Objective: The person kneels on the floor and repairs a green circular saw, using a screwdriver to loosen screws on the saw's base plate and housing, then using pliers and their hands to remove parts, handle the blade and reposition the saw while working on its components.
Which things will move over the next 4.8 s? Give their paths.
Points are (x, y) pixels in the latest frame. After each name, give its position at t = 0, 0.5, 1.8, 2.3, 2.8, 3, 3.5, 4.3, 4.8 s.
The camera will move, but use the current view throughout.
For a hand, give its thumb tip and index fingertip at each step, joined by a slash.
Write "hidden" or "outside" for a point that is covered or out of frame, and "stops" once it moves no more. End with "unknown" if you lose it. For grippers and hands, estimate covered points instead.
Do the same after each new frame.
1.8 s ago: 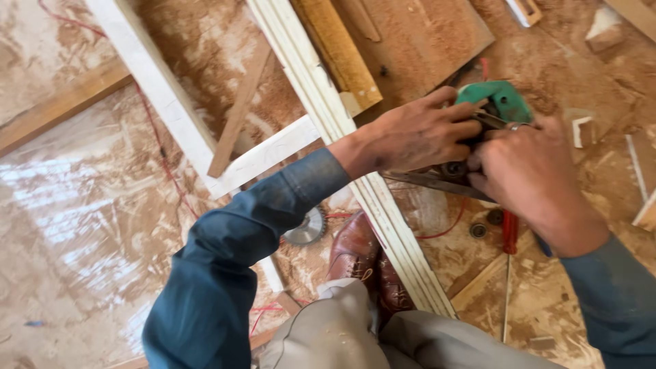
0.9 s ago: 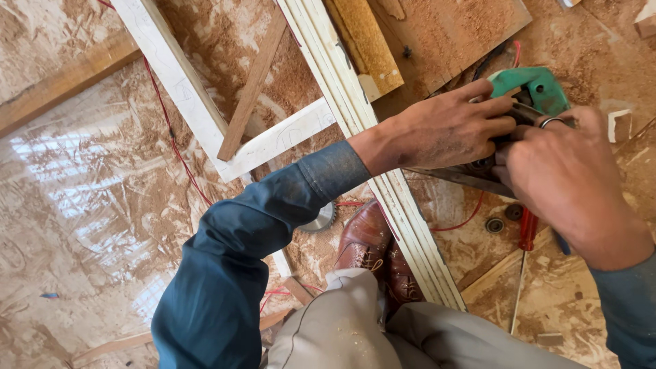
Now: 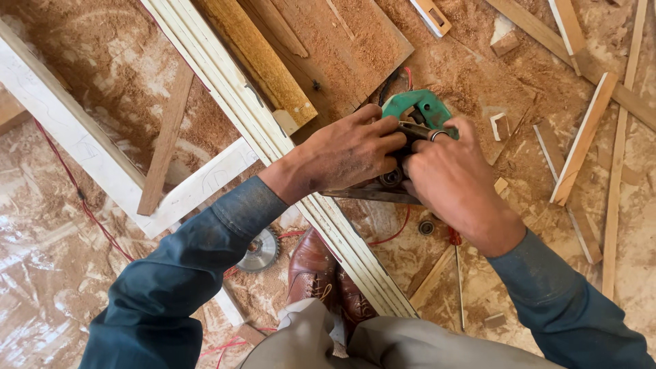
green circular saw: (408, 144) (429, 138) (398, 159) (392, 157) (385, 155) (382, 156) (380, 167) (362, 174) (361, 170)
silver metal spacer ring: (390, 177) (390, 177) (384, 187) (383, 186) (392, 182) (379, 184) (370, 191) (357, 212) (357, 212)
left hand: (381, 168)/(376, 165) (397, 163)/(396, 162) (373, 187)/(375, 181) (368, 182)/(367, 177) (356, 177)/(358, 175) (353, 177)/(350, 174) (357, 195)/(354, 186) (339, 192)/(336, 191) (368, 213)/(364, 199)
right hand: (429, 164)/(433, 185) (451, 159)/(456, 185) (395, 208)/(396, 182) (388, 206)/(392, 179) (391, 203)/(392, 177) (378, 203)/(382, 176) (375, 212)/(380, 183) (363, 200)/(366, 188) (381, 200)/(373, 195)

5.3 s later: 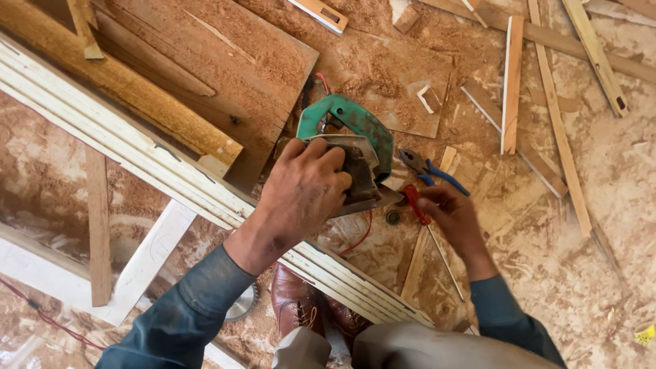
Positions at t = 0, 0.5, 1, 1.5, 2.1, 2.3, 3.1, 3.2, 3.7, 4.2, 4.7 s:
green circular saw: (344, 154) (369, 145) (427, 159) (404, 176) (379, 184) (374, 186) (366, 187) (365, 187) (373, 195) (403, 192) (404, 190)
left hand: (339, 198)/(333, 197) (366, 185)/(363, 181) (434, 206)/(433, 194) (403, 226)/(400, 207) (367, 225)/(351, 218) (365, 225)/(350, 219) (364, 227)/(342, 221) (365, 228)/(347, 220) (376, 231)/(363, 233) (408, 242)/(403, 233) (414, 239)/(403, 229)
right hand: (419, 202)/(420, 193) (396, 224)/(397, 216) (432, 238)/(432, 227) (414, 245)/(415, 235) (399, 245)/(401, 236) (394, 246)/(395, 238) (386, 245)/(389, 237) (385, 244)/(387, 237) (391, 252)/(392, 244) (411, 255)/(412, 245) (414, 255)/(415, 245)

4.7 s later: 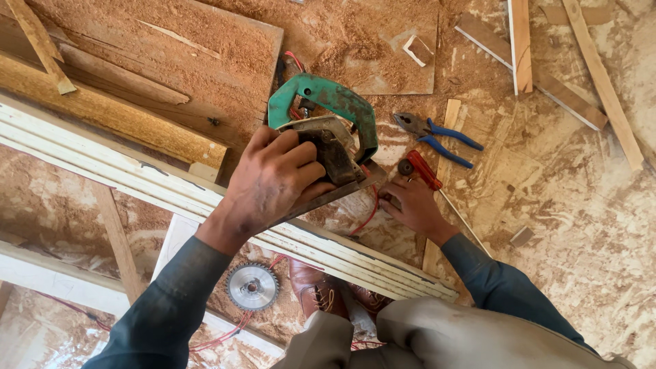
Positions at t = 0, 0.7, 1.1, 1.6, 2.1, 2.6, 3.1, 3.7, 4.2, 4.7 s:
green circular saw: (322, 140) (315, 139) (307, 144) (309, 145) (306, 146) (295, 153) (294, 150) (300, 155) (290, 156) (287, 157)
left hand: (328, 185)/(313, 179) (317, 185)/(311, 175) (313, 188)/(297, 182) (314, 189)/(299, 183) (309, 193)/(297, 188) (296, 205)/(286, 196) (292, 206)/(285, 196) (303, 214)/(291, 198) (293, 216)/(284, 197) (294, 216)/(279, 196)
right hand: (380, 203)/(382, 194) (378, 206)/(378, 191) (375, 214)/(374, 198) (379, 214)/(380, 205) (391, 217)/(394, 210) (380, 221)/(382, 213) (381, 219)/(383, 212) (386, 222)/(389, 214) (380, 222)/(384, 215) (379, 222)/(383, 217)

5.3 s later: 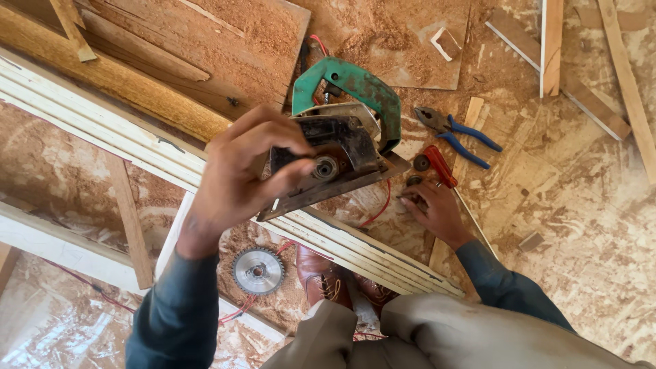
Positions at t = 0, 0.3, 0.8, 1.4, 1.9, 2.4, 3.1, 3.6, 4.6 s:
green circular saw: (342, 130) (342, 130) (322, 137) (290, 128) (286, 130) (297, 121) (295, 115) (289, 112) (277, 101)
silver metal spacer ring: (325, 168) (325, 168) (325, 168) (314, 167) (305, 170) (357, 127) (351, 132) (351, 129) (351, 124)
left hand: (312, 167)/(302, 155) (222, 171)/(233, 167) (268, 206)/(250, 185) (258, 185)/(255, 169) (255, 191)/(260, 187) (255, 183)/(258, 176) (260, 179)/(245, 186) (251, 182)/(235, 189) (226, 179)/(215, 182)
right hand: (404, 201)/(406, 194) (414, 189)/(415, 183) (350, 167)/(324, 164) (304, 181)/(302, 162) (293, 199)/(265, 164) (340, 151)/(328, 115) (345, 158)/(327, 120) (344, 164)/(324, 115) (412, 63)/(420, 56)

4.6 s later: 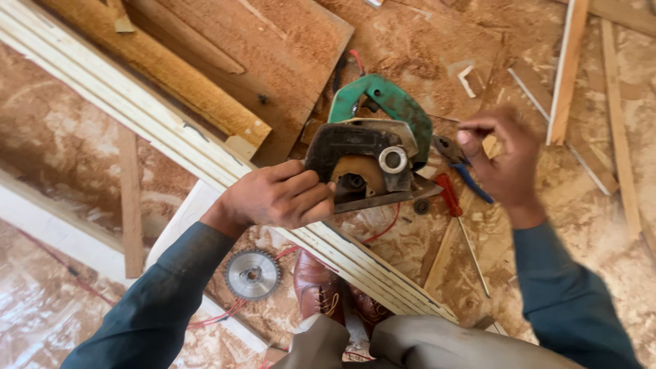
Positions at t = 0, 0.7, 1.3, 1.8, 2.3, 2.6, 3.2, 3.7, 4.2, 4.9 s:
green circular saw: (369, 142) (390, 140) (401, 157) (396, 148) (399, 147) (397, 144) (414, 139) (406, 107) (414, 110) (412, 115)
red-handled screwdriver: (458, 218) (458, 218) (458, 218) (458, 218) (466, 219) (487, 209) outside outside outside (643, 139)
silver metal spacer ring: (393, 160) (393, 160) (417, 169) (416, 233) stops
left hand: (325, 191)/(319, 192) (344, 187)/(339, 189) (351, 206)/(349, 208) (353, 191)/(348, 195) (355, 189)/(352, 194) (353, 184)/(347, 191) (361, 192)/(359, 194) (359, 159)/(355, 158) (368, 162)/(363, 162) (357, 173)/(356, 174)
right hand: (462, 132)/(465, 126) (469, 174)/(473, 165) (420, 195)/(439, 161) (423, 240)/(426, 224) (460, 211)/(474, 201) (500, 197)/(514, 178) outside outside outside unknown

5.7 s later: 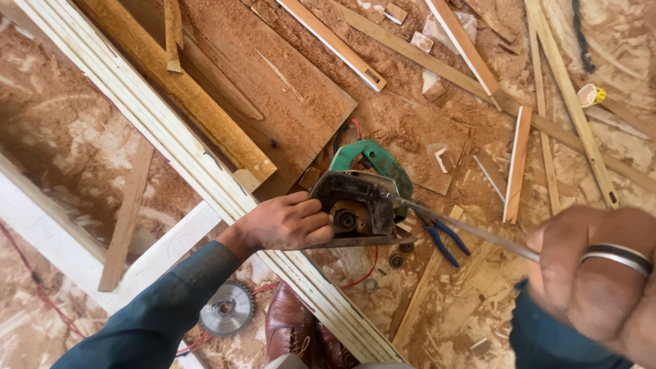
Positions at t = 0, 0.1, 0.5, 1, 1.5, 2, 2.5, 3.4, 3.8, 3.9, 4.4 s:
green circular saw: (361, 192) (360, 196) (365, 201) (368, 198) (371, 204) (372, 200) (372, 198) (374, 201) stops
red-handled screwdriver: (528, 254) (542, 246) (508, 246) (551, 258) (554, 249) (558, 264) (564, 249) (572, 261) (570, 281) stops
left hand: (323, 226)/(319, 226) (323, 229)/(318, 228) (328, 233)/(323, 234) (330, 228)/(323, 229) (332, 234)/(327, 236) (333, 229)/(329, 232) (334, 227)/(331, 230) (334, 230)/(332, 233) stops
right hand: outside/(633, 303) outside/(630, 295) outside/(618, 299) outside/(640, 291) outside/(639, 276) outside/(647, 293) outside/(625, 269) outside/(634, 283) outside/(644, 297) outside outside/(644, 305)

